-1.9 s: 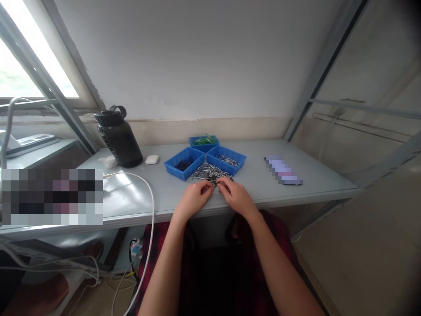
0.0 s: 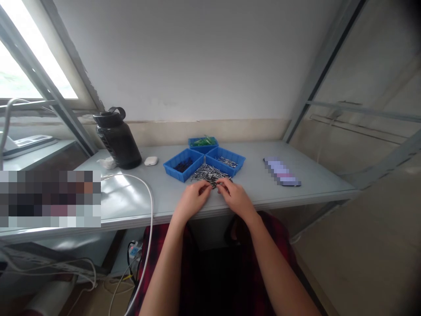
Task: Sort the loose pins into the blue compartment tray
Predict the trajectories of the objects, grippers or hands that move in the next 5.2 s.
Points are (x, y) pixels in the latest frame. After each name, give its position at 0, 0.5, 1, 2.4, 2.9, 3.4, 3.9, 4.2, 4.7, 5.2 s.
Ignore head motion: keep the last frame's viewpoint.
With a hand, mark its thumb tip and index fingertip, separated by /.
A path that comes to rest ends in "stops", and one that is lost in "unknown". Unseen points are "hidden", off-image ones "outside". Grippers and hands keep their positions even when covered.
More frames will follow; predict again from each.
left hand: (211, 187)/(213, 192) (209, 188)/(212, 191) (211, 188)/(213, 193) (210, 190)/(214, 191) (209, 189)/(213, 190) (187, 162)/(187, 164) (202, 186)/(201, 184) (201, 186)/(202, 186) stops

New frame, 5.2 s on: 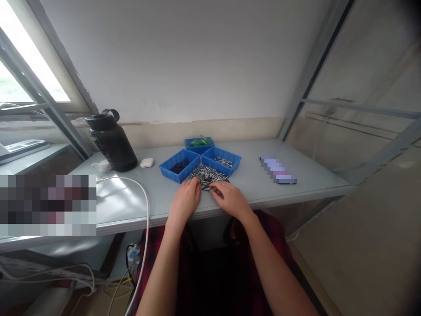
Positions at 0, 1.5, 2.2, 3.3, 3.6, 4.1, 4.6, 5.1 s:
left hand: (198, 185)/(200, 188) (207, 188)/(209, 188) (207, 187)/(209, 188) (207, 188)/(209, 187) (209, 188)/(211, 193) stops

